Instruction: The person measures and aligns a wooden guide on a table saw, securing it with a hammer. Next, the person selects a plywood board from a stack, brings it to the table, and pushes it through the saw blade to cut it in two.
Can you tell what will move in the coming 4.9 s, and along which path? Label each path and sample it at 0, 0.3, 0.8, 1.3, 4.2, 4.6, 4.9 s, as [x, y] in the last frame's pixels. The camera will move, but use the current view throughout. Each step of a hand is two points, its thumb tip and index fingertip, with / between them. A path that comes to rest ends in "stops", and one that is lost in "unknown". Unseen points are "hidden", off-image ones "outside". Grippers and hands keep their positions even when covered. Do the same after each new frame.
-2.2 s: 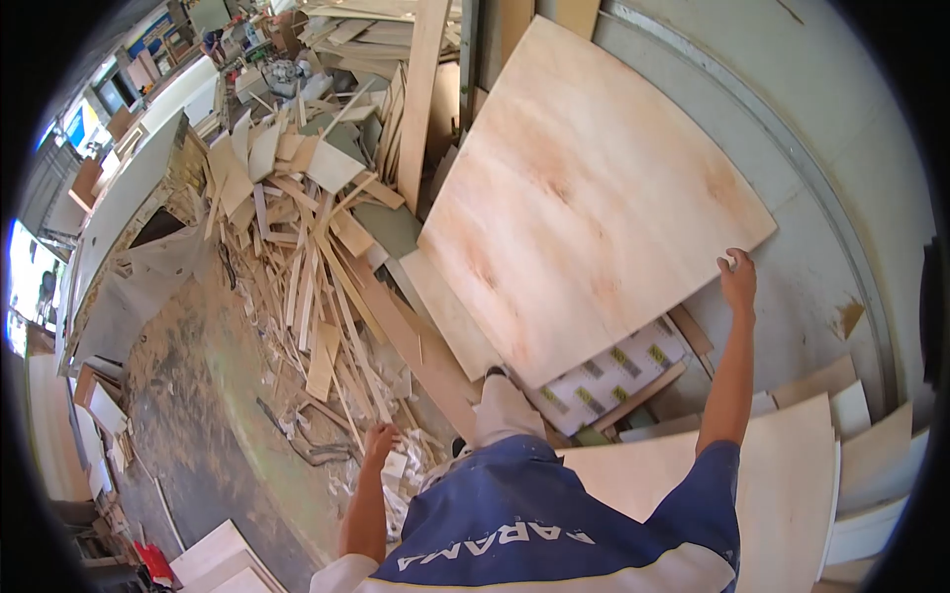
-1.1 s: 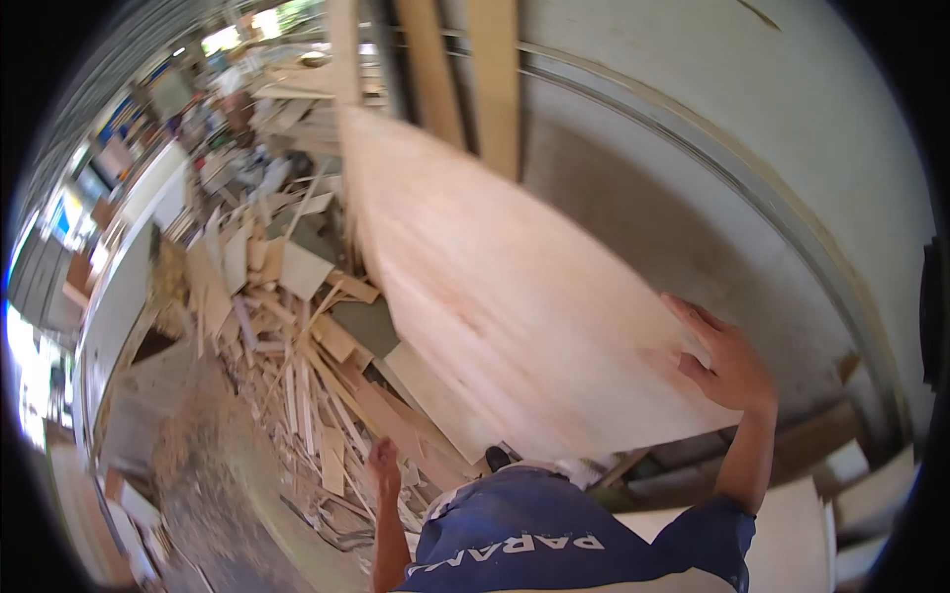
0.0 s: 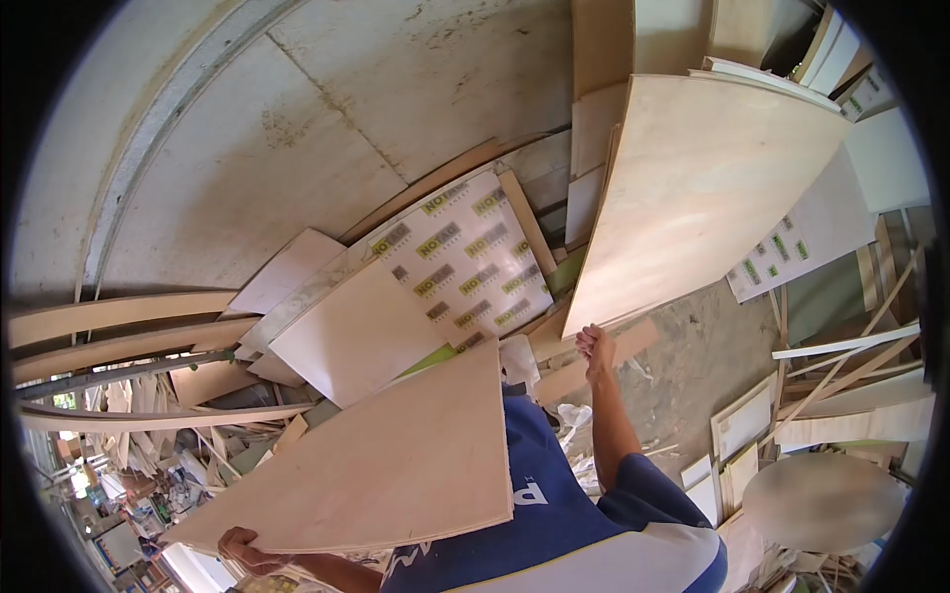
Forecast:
large pale plywood sheet: [389, 467] [376, 471] [292, 518] [257, 481] outside outside outside
left hand: [251, 547]/[246, 534] [244, 549]/[257, 537] [239, 535]/[253, 533] [210, 395]/[228, 417] outside outside outside
right hand: [593, 324]/[582, 329] [571, 318]/[564, 322] [505, 440]/[453, 399] [414, 350]/[410, 298] outside outside outside

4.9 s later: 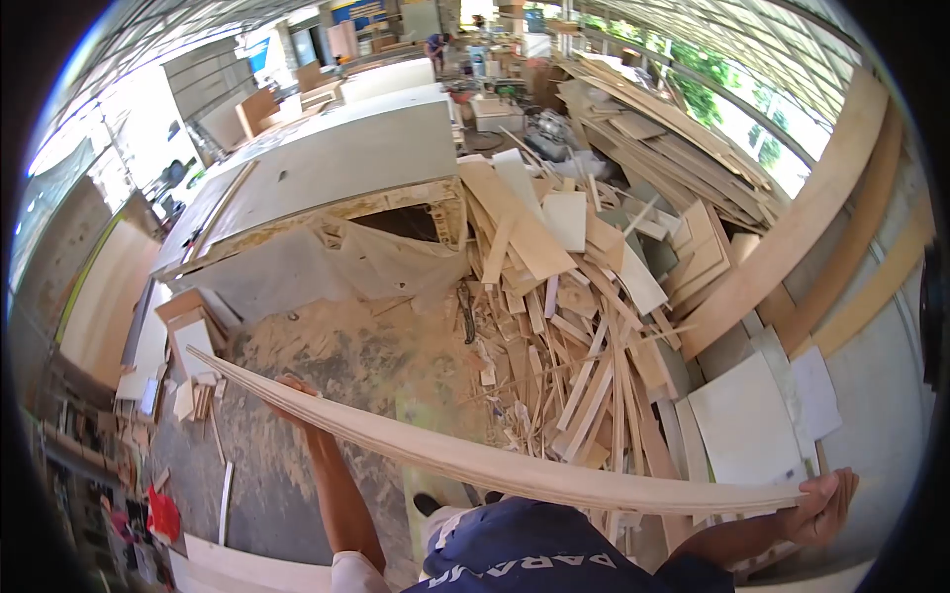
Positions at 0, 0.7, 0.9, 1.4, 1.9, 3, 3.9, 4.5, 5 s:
large pale plywood sheet: [490, 468] [420, 398] [435, 391] [496, 360] [524, 375] [269, 161] [286, 234] [310, 203] [338, 173]
left hand: [268, 399]/[292, 389] [272, 338]/[292, 344] [273, 338]/[294, 341] [458, 359]/[423, 288] [518, 316]/[454, 294] [105, 409]/[96, 347] [218, 302]/[220, 297] [292, 229]/[289, 219] [342, 246]/[344, 234]
right hand: [835, 477]/[811, 489] [680, 455]/[669, 477] [668, 421]/[663, 448] [654, 372]/[661, 378] [545, 443]/[527, 446] [589, 231]/[538, 193] [402, 298]/[381, 303] [372, 278]/[353, 284] [421, 215]/[406, 213]

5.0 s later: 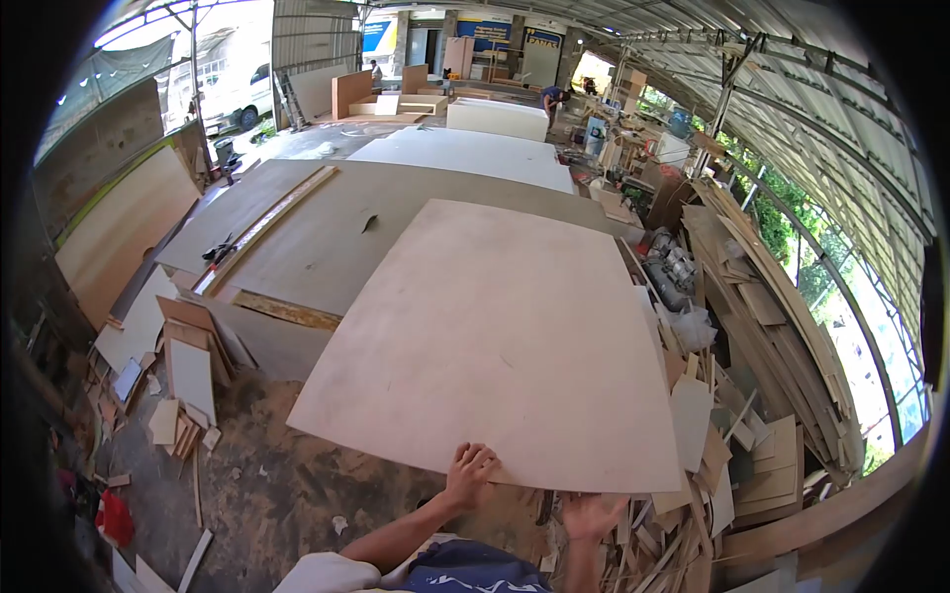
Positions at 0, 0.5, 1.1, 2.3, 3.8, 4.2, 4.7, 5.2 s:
large pale plywood sheet: [505, 334] [504, 301] [516, 268] [522, 273] [533, 276] [530, 280] [528, 310] [513, 364]
left hand: [489, 483]/[498, 466] [473, 434]/[492, 410] [479, 375]/[500, 351] [478, 382]/[498, 347] [394, 357]/[404, 362] [421, 356]/[425, 357] [402, 396]/[408, 395] [366, 460]/[374, 457]
right hand: [626, 490]/[599, 463] [584, 436]/[565, 424] [552, 403]/[555, 392] [529, 403]/[543, 398] [627, 382]/[629, 389] [624, 382]/[632, 384] [616, 445]/[616, 456] [592, 535]/[594, 547]

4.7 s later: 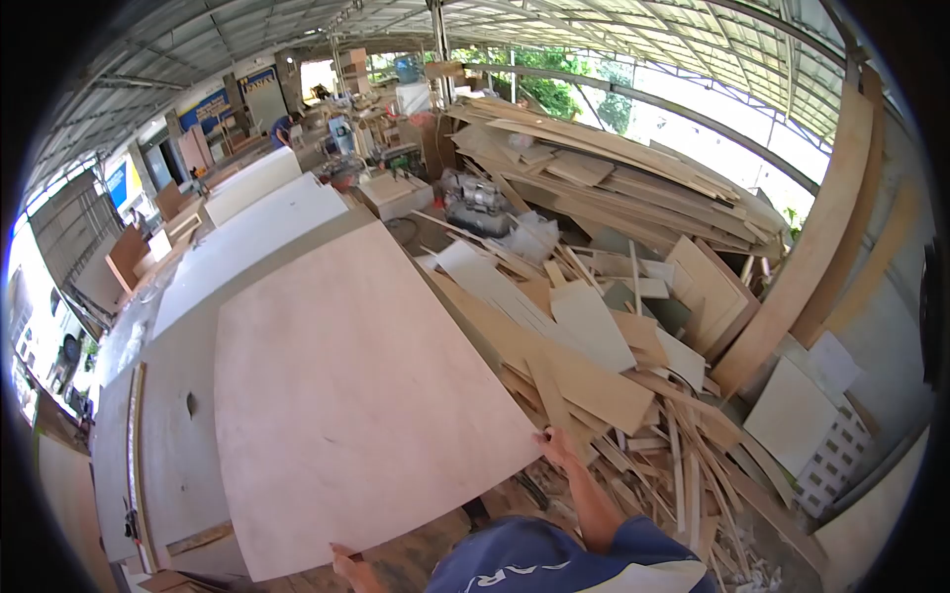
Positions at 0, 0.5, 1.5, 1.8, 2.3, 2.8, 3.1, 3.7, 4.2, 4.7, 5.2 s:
large pale plywood sheet: [349, 388] [372, 460] outside outside outside outside outside outside outside outside outside
left hand: [328, 544]/[332, 536] outside outside outside outside unknown
right hand: [532, 436]/[542, 439] [578, 534]/[593, 535] [648, 538]/[630, 546] [590, 537]/[585, 522] outside/[564, 588] outside outside outside outside outside/[367, 592] [339, 580]/[343, 558]

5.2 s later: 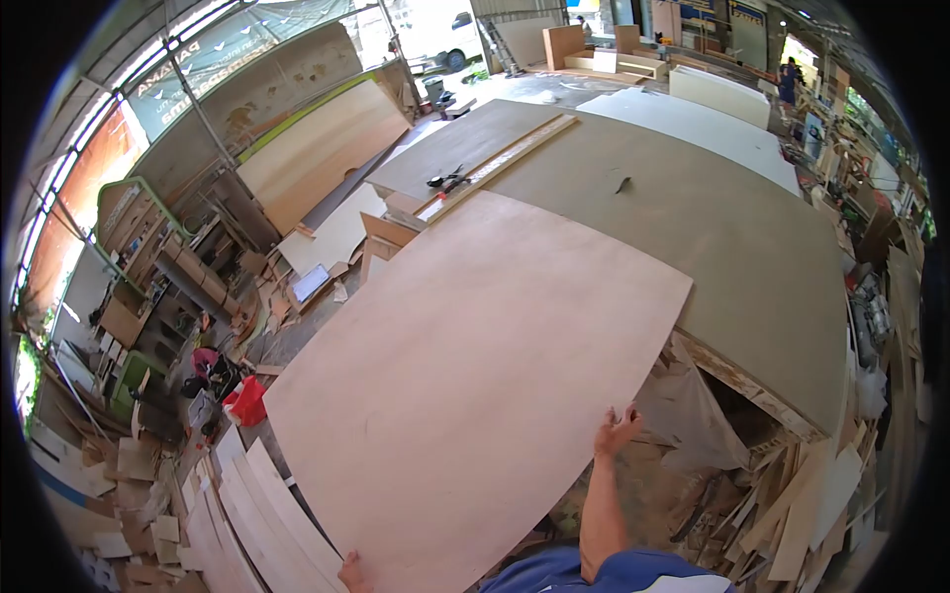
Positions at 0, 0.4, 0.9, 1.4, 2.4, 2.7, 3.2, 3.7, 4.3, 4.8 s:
large pale plywood sheet: [460, 378] [468, 364] [481, 354] [498, 334] [520, 308] [526, 303] [533, 296] [540, 285] [558, 267] [571, 254]
left hand: [349, 551]/[349, 549] [354, 546]/[354, 545] [368, 542]/[368, 543] [387, 525]/[387, 526] [406, 507]/[406, 511] [409, 503]/[411, 508] [416, 502]/[419, 507] [428, 492]/[434, 498] [449, 473]/[454, 479] [471, 447]/[475, 453]
right hand: [607, 408]/[630, 401] [610, 403]/[635, 399] [621, 387]/[647, 382] [636, 367]/[661, 361] [648, 338]/[673, 335] [653, 333]/[678, 329] [659, 326]/[683, 321] [666, 315]/[688, 310] [678, 294]/[697, 291] [687, 273]/[705, 271]

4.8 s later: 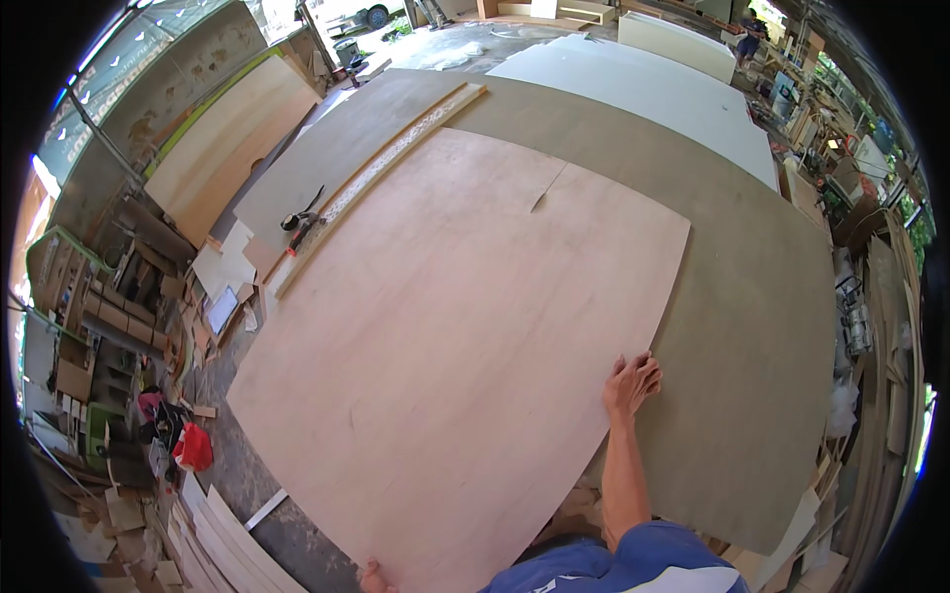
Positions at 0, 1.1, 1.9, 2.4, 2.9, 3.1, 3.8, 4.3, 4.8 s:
large pale plywood sheet: [453, 334] [477, 281] [490, 278] [511, 242] [510, 230] [512, 227] [505, 226] [521, 212] [532, 205]
left hand: [367, 558]/[375, 557] [404, 499]/[407, 497] [414, 490]/[422, 488] [456, 430]/[467, 427] [483, 388]/[485, 400] [484, 395]/[474, 401] [369, 348]/[380, 309] [375, 334]/[389, 301] [380, 323]/[393, 290]
right hand: [622, 359]/[650, 355] [645, 290]/[666, 291] [586, 404]/[625, 395] [621, 338]/[654, 332] [624, 319]/[657, 308] [592, 373]/[618, 358] [499, 438]/[520, 422] [513, 430]/[526, 408] [519, 413]/[532, 392]

